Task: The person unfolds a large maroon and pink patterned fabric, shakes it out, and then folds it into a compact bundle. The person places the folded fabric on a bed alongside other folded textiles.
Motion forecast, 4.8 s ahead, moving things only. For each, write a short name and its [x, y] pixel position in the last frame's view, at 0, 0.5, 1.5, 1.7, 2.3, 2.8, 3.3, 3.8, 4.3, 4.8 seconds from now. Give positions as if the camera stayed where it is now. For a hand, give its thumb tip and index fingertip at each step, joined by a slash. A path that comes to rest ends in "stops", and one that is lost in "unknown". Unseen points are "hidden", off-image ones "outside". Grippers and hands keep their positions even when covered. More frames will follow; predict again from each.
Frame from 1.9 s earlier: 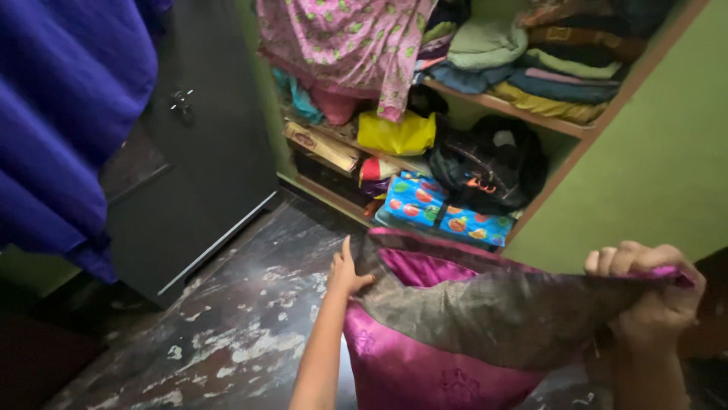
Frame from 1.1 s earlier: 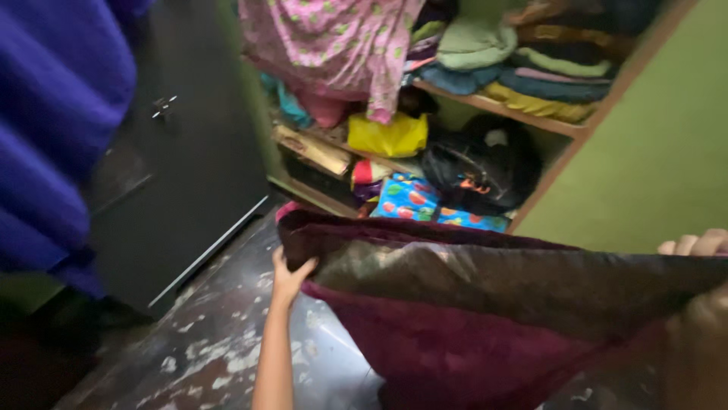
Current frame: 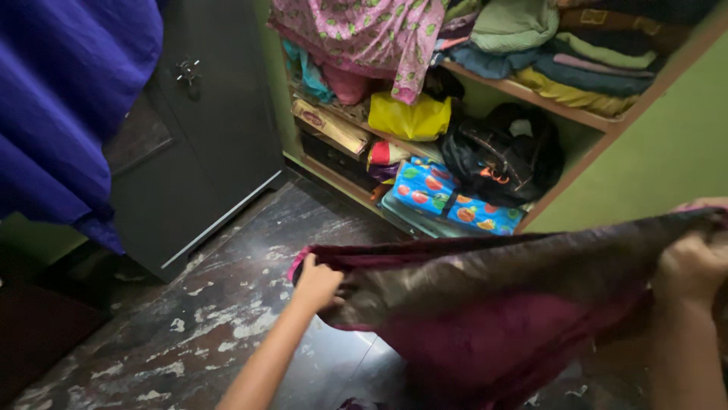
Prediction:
maroon and pink patterned sari with dark border: [489, 319] [459, 311] [389, 280] [373, 301] [361, 288] [374, 274] [358, 272] [368, 281] [375, 364] [387, 370]
left hand: [339, 303]/[338, 281] [274, 305]/[276, 293] [19, 260]/[11, 246] [96, 252]/[104, 228] [122, 248]/[112, 240] [80, 211]/[68, 203] [50, 213]/[37, 210] [39, 239]/[29, 230] [402, 307]/[379, 251] [378, 291]/[382, 276]
right hand: [688, 216]/[680, 219] [650, 203]/[638, 203] [636, 151]/[633, 149] [564, 167]/[563, 172] [559, 166]/[555, 163] [588, 152]/[587, 146] [580, 140]/[590, 130] [632, 155]/[628, 142] [382, 282]/[375, 272] [391, 305]/[391, 267]

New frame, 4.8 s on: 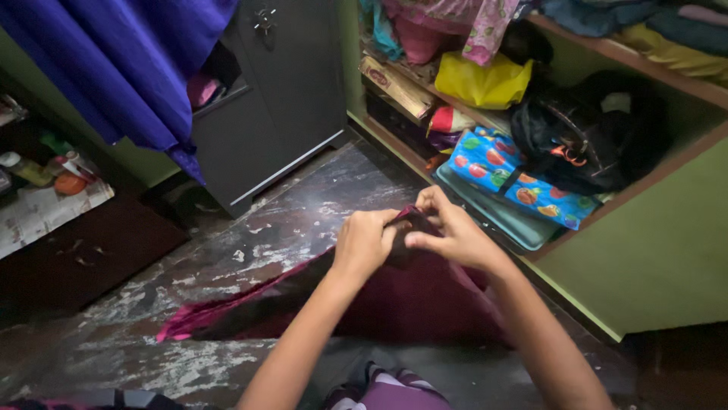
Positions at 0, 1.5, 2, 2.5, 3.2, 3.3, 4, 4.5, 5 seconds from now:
maroon and pink patterned sari with dark border: [392, 296] [257, 215] [288, 212] [366, 275] [399, 261] [429, 242] [409, 198] [407, 210] [396, 164]
right hand: [408, 240]/[416, 206] [499, 225]/[507, 206] [493, 215]/[501, 202] [393, 196]/[383, 181] [439, 140]/[423, 126] [499, 116]/[479, 106] [683, 92]/[708, 82] [572, 154]/[569, 139] [683, 73]/[686, 61]

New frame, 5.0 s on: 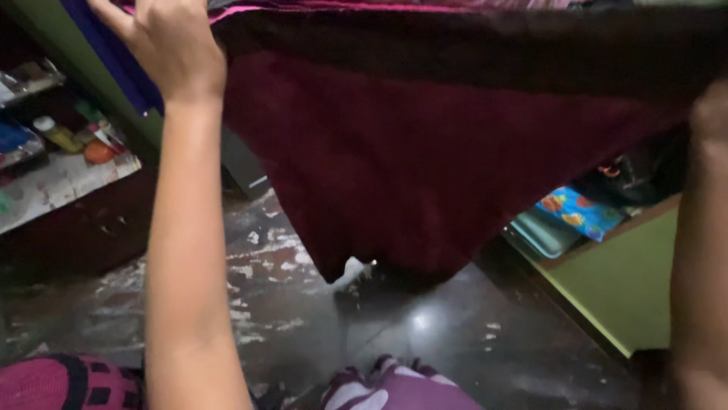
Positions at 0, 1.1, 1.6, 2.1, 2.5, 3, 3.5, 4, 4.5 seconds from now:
maroon and pink patterned sari with dark border: [409, 137] [432, 228] [440, 283] [427, 290] [421, 281] [467, 318] [479, 375] [499, 394] [516, 397]
left hand: outside [299, 149]/[299, 144] [435, 230]/[430, 242] [427, 246]/[433, 258] [429, 265]/[436, 273] [443, 287]/[432, 263] [396, 344]/[414, 323] [396, 352]/[418, 340] [423, 325]/[431, 324]
right hand: [692, 79]/[697, 68] [606, 128]/[624, 135] [467, 234]/[468, 227] [450, 269]/[442, 246] [430, 305]/[448, 266] [535, 341]/[524, 308] [574, 384]/[557, 350] [596, 378]/[578, 347] [634, 370]/[620, 339]

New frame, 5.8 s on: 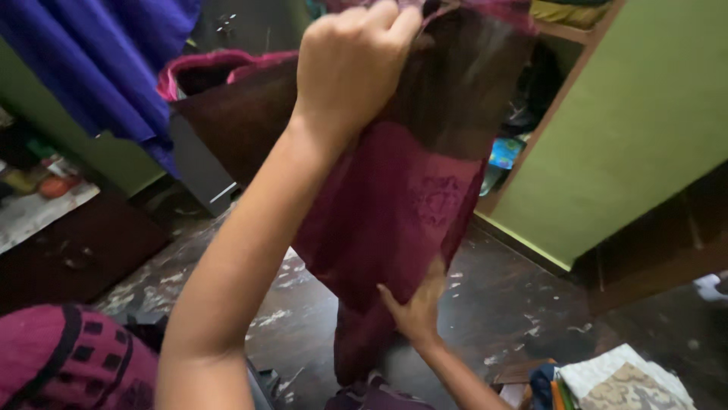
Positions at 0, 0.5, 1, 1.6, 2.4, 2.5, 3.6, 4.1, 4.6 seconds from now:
maroon and pink patterned sari with dark border: [387, 199] [358, 180] [328, 198] [281, 196] [368, 207] [381, 236] [423, 368] outside outside
right hand: [383, 288]/[434, 258] [438, 248]/[457, 221] [404, 238]/[403, 201] [351, 223]/[342, 198] [398, 220]/[396, 224] [407, 228]/[405, 230] outside outside unknown

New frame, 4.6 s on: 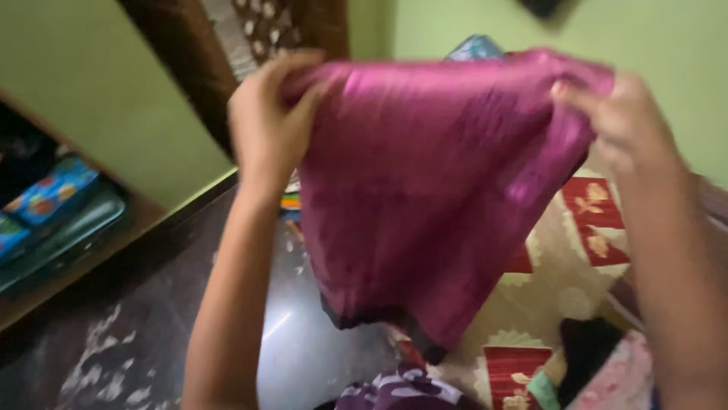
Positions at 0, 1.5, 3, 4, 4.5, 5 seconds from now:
maroon and pink patterned sari with dark border: [427, 182] [467, 242] [462, 241] [473, 240] [481, 255] [468, 257]
left hand: [324, 90]/[311, 62] [406, 330]/[400, 319] [317, 332]/[300, 325] [418, 321]/[413, 304] [443, 308]/[440, 281] [431, 340]/[435, 320]
right hand: [557, 90]/[557, 81] [461, 321]/[457, 319] [440, 288]/[435, 285] [479, 206]/[481, 209] [532, 265]/[541, 267] [524, 249]/[526, 256]

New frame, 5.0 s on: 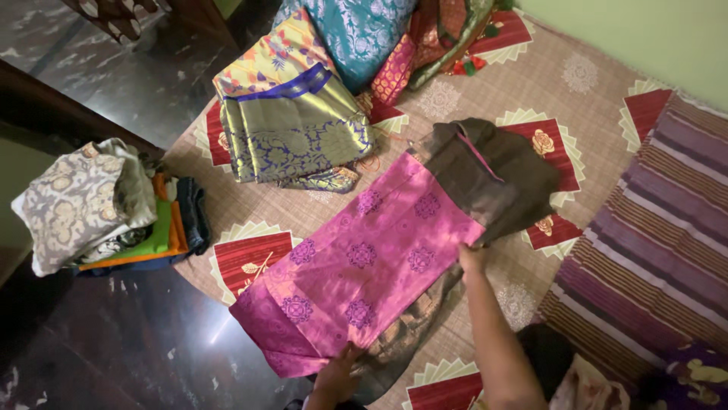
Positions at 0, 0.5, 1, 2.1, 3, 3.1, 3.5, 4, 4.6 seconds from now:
maroon and pink patterned sari with dark border: [392, 256] [386, 294] [387, 283] [356, 324] [363, 318] [366, 312] [380, 298] [383, 295] [344, 332]
left hand: [358, 379]/[362, 349] [384, 350]/[353, 312] [406, 359]/[414, 321] [328, 326]/[332, 317] [312, 365]/[312, 355] [316, 364]/[316, 357] [346, 346]/[347, 336] [360, 334]/[358, 324] [306, 314]/[294, 279]
right hand: [460, 232]/[465, 238] [343, 359]/[354, 342] [472, 337]/[465, 336] [360, 372]/[347, 349] [471, 295]/[482, 292] [474, 276]/[484, 273] [461, 240]/[470, 246] [444, 232]/[445, 233] [341, 363]/[335, 341]

